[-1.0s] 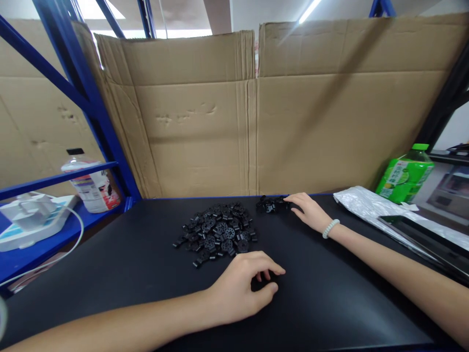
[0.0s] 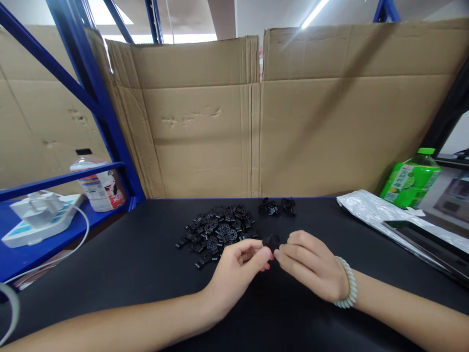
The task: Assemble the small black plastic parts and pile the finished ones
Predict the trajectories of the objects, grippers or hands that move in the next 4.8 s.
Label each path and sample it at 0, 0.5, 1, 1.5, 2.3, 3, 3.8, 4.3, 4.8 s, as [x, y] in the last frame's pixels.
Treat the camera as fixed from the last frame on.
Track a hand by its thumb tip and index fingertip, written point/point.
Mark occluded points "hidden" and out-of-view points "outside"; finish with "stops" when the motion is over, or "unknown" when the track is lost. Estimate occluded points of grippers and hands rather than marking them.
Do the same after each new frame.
small black plastic part: [273, 243] [268, 253] [269, 259] [272, 259] [271, 258] [232, 221] hidden hidden hidden
small black plastic part: hidden hidden hidden hidden hidden [289, 206] [292, 207] [296, 209] [266, 249]
left hand: [273, 248]/[273, 254] [264, 250]/[268, 262] [266, 252]/[270, 264] [267, 254]/[274, 264] [268, 251]/[273, 260] [232, 217]/[236, 216] [276, 290]/[292, 287] [274, 281]/[290, 276] [271, 262]/[270, 246]
right hand: [284, 260]/[278, 266] [273, 251]/[270, 246] [270, 257]/[270, 257] [271, 253]/[273, 259] [271, 253]/[274, 258] [292, 237]/[311, 257] [292, 216]/[287, 202] [291, 216]/[294, 206] [273, 266]/[270, 253]

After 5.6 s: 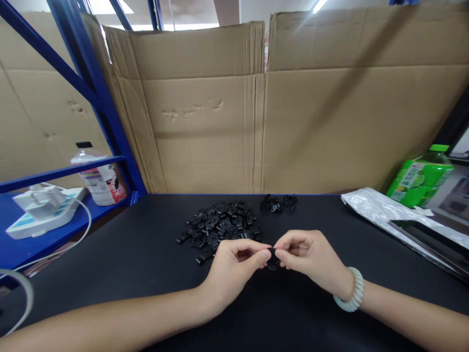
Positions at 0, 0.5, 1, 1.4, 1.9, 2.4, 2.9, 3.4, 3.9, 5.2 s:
small black plastic part: [273, 257] [272, 256] [271, 256] [229, 220] [232, 236] stops
small black plastic part: hidden hidden hidden [291, 203] [291, 203] [293, 206] [295, 208] [272, 251] [276, 261] [220, 207]
left hand: [272, 254]/[275, 252] [271, 253]/[275, 251] [269, 250]/[273, 251] [232, 211]/[236, 211] [281, 295]/[296, 281] [280, 294]/[295, 284] [280, 293]/[296, 283] [264, 245]/[262, 244] [274, 258]/[274, 255] [225, 207]/[230, 202]
right hand: [274, 254]/[277, 256] [273, 255]/[276, 255] [272, 251]/[273, 252] [288, 225]/[303, 258] [315, 210]/[305, 208] [298, 214]/[295, 217] [297, 210]/[292, 208] [273, 278]/[265, 241] [272, 256]/[281, 262] [282, 229]/[276, 236]

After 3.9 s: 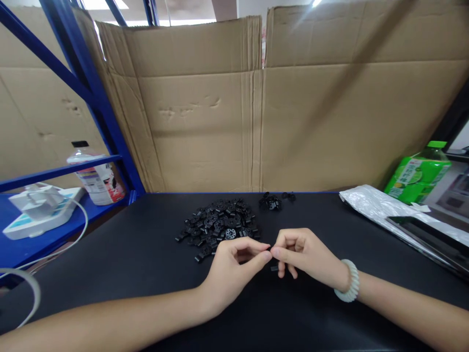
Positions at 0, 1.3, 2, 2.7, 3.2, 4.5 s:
small black plastic part: [273, 258] [218, 206] hidden hidden hidden hidden
small black plastic part: hidden [275, 205] [277, 208] [273, 234] [267, 245] [270, 253]
left hand: [271, 255]/[272, 252] [223, 205]/[228, 200] [277, 289]/[294, 279] [272, 246]/[275, 247] [262, 238]/[265, 254] [265, 250]/[271, 258]
right hand: [269, 254]/[278, 260] [279, 227]/[273, 233] [285, 214]/[275, 206] [287, 245]/[277, 248] [280, 260]/[274, 260] [273, 249]/[271, 257]

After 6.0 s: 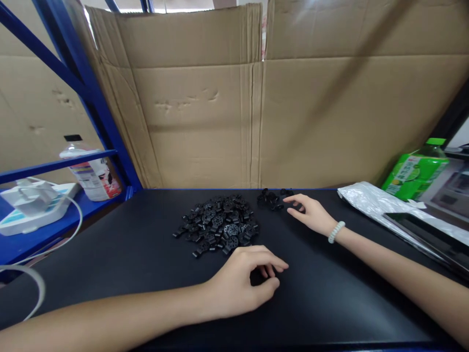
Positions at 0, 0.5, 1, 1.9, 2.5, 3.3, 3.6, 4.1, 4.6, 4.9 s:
small black plastic part: [278, 204] [282, 205] [268, 245] [270, 252] [240, 220] hidden hidden hidden hidden hidden
small black plastic part: hidden hidden [287, 192] [287, 192] [287, 192] [297, 193] [278, 228] [267, 248] [270, 250] [272, 250]
left hand: [276, 281]/[291, 273] [277, 268]/[284, 256] [273, 252]/[272, 247] [268, 249]/[273, 251] [245, 220]/[251, 215] [272, 269]/[286, 265] [271, 262]/[270, 229] [268, 248]/[264, 238] [268, 249]/[269, 243] [268, 248]/[268, 246]
right hand: [290, 209]/[284, 202] [289, 202]/[289, 204] [272, 248]/[277, 248] [271, 246]/[271, 249] [290, 206]/[283, 207] [294, 194]/[296, 194] [278, 234]/[275, 223] [270, 245]/[264, 242] [269, 245]/[269, 245] [270, 246]/[269, 247]

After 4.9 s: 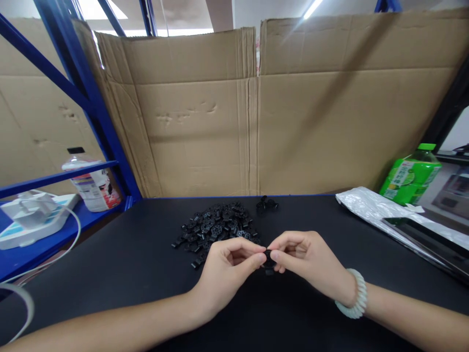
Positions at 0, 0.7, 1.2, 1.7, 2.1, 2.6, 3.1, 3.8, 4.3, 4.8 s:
small black plastic part: [269, 259] [238, 226] hidden hidden hidden hidden hidden hidden hidden hidden
small black plastic part: hidden [273, 206] [273, 206] [271, 203] [284, 234] [274, 265] [270, 257] [272, 267] [264, 262] hidden
left hand: [267, 257]/[268, 256] [242, 223]/[245, 224] [244, 231]/[248, 227] [273, 291]/[283, 286] [262, 261]/[262, 234] [271, 265]/[274, 268] [272, 262]/[269, 252] [269, 264]/[272, 262] [261, 256]/[267, 256] [254, 246]/[269, 243]
right hand: [269, 255]/[268, 256] [278, 229]/[272, 230] [290, 213]/[284, 210] [275, 207]/[274, 209] [286, 226]/[283, 225] [273, 266]/[265, 266] [274, 268]/[268, 261] [272, 266]/[273, 267] [273, 258]/[265, 258] [287, 238]/[309, 263]

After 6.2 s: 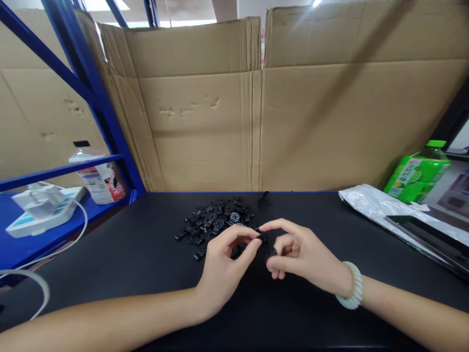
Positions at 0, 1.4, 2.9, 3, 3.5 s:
small black plastic part: [264, 198] [264, 198] [267, 194] [266, 193] [272, 233]
left hand: [257, 242]/[259, 239] [263, 245]/[262, 249] [264, 267]/[281, 259] [267, 276]/[286, 267] [271, 263]/[263, 231]
right hand: [265, 263]/[262, 233] [267, 253]/[266, 255] [263, 188]/[262, 185] [263, 187]/[262, 184] [271, 234]/[269, 231]

